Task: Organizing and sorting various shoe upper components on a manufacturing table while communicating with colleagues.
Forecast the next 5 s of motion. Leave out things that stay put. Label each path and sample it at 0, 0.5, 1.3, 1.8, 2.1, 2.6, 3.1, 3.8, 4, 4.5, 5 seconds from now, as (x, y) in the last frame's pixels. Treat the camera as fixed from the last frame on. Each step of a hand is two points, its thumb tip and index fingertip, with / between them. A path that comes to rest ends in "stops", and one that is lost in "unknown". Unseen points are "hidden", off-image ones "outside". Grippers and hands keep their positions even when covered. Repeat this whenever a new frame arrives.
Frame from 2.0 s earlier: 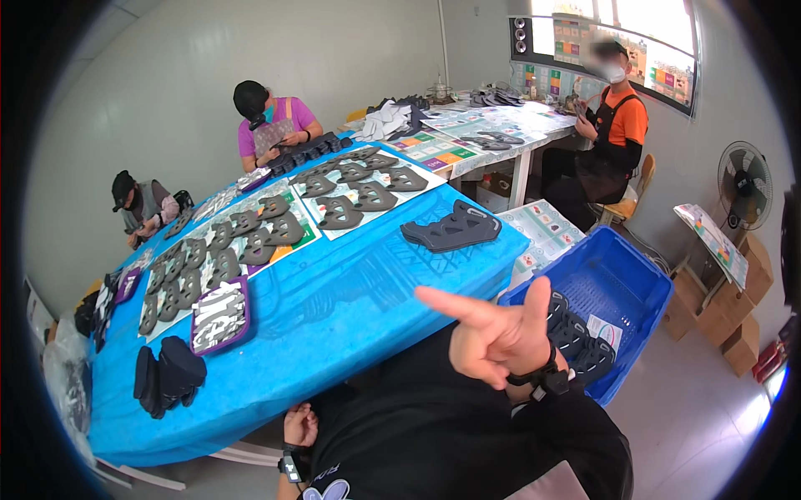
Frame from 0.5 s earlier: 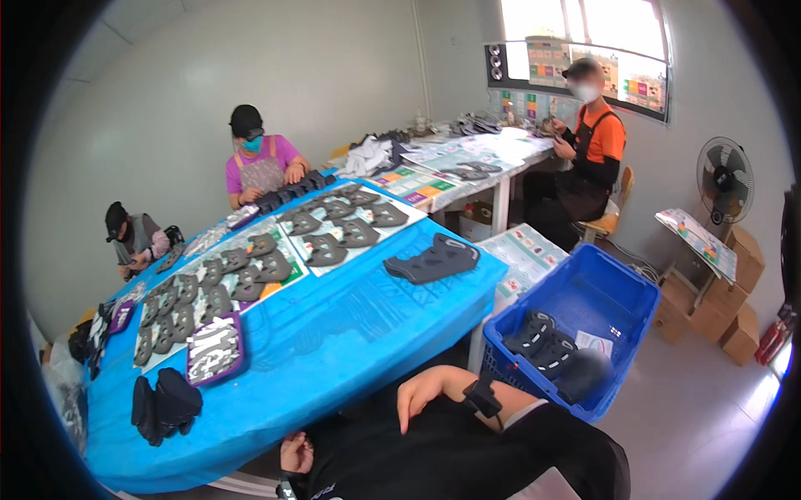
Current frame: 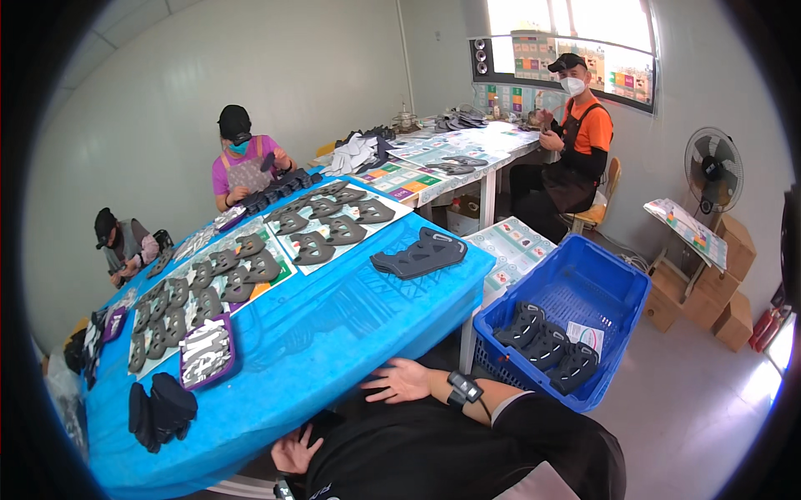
left hand: (279, 434)/(297, 427) (267, 433)/(282, 419) (270, 434)/(281, 420) (262, 435)/(271, 422) (270, 434)/(277, 425) (273, 434)/(281, 437) (281, 430)/(282, 428) (282, 432)/(282, 427) (288, 438)/(285, 433) stops
right hand: (384, 367)/(364, 377) (392, 355)/(371, 369) (393, 355)/(373, 369) (396, 349)/(376, 362) (384, 367)/(370, 374) outside (445, 474)/(427, 489) (359, 395)/(346, 400) (370, 370)/(361, 376) (372, 371)/(365, 379) (373, 378)/(367, 381)

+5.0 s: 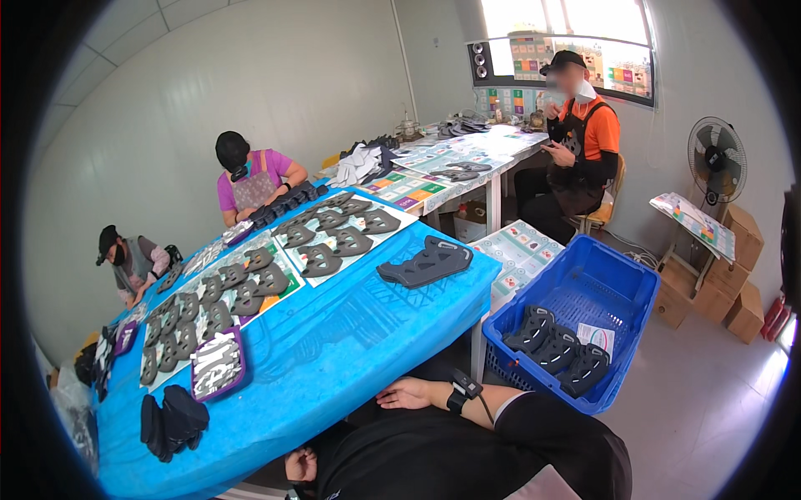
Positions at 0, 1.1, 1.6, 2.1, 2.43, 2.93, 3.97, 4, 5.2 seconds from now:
right hand: (383, 386)/(377, 390) (382, 388)/(377, 390) (382, 388)/(376, 390) (381, 388)/(375, 390) (382, 388)/(376, 391) (385, 398)/(380, 401) outside outside (384, 395)/(375, 404)

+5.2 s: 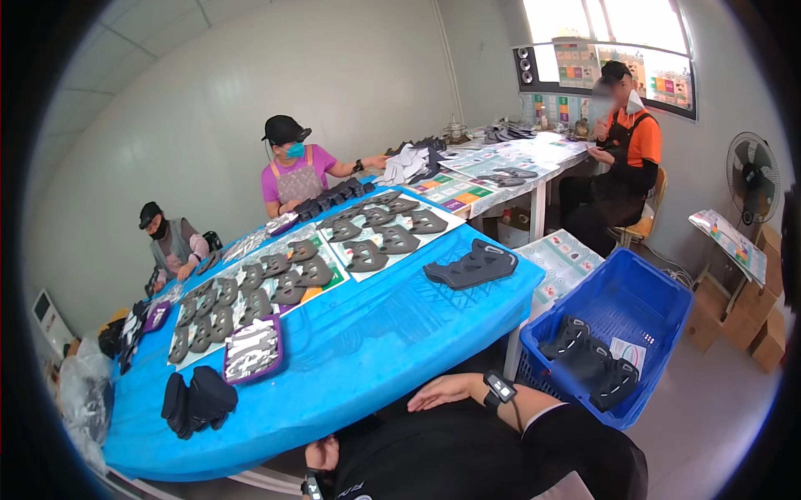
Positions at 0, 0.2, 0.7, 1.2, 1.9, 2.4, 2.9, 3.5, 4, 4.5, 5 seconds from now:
left hand: (315, 433)/(318, 428) (314, 432)/(318, 428) (319, 435)/(322, 432) (327, 436)/(323, 431) stops
right hand: (416, 393)/(406, 401) (403, 425)/(372, 415) (397, 411)/(419, 419) (421, 380)/(416, 387) unknown

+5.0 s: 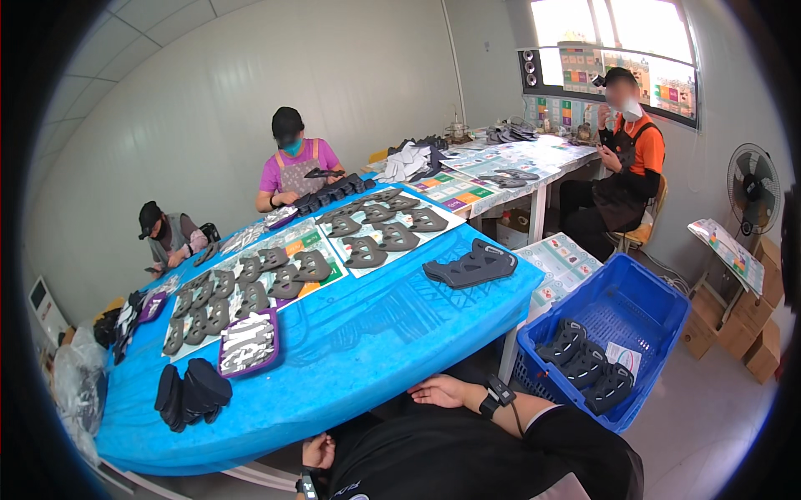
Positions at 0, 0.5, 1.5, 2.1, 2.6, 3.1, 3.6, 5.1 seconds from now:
left hand: (322, 433)/(317, 428) (323, 437)/(315, 426) (321, 437)/(317, 432) (322, 434)/(317, 428) (319, 435)/(315, 428) (309, 433)/(316, 431) (305, 430)/(312, 429) (321, 430)/(321, 426)

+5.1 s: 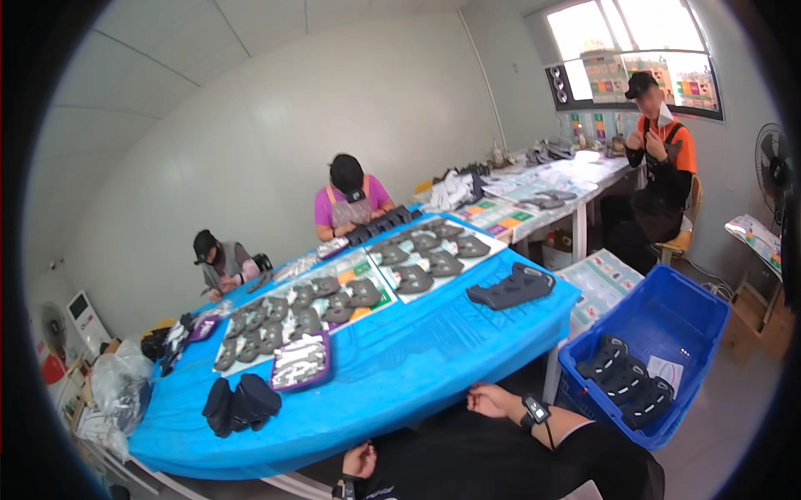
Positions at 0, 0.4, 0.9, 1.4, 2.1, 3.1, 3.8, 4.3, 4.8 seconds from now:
right hand: (471, 392)/(472, 389) (473, 390)/(474, 388) (477, 391)/(477, 393) (481, 391)/(476, 390) (479, 392)/(476, 389) (469, 391)/(469, 389) outside (449, 398)/(442, 400) (469, 382)/(462, 383)

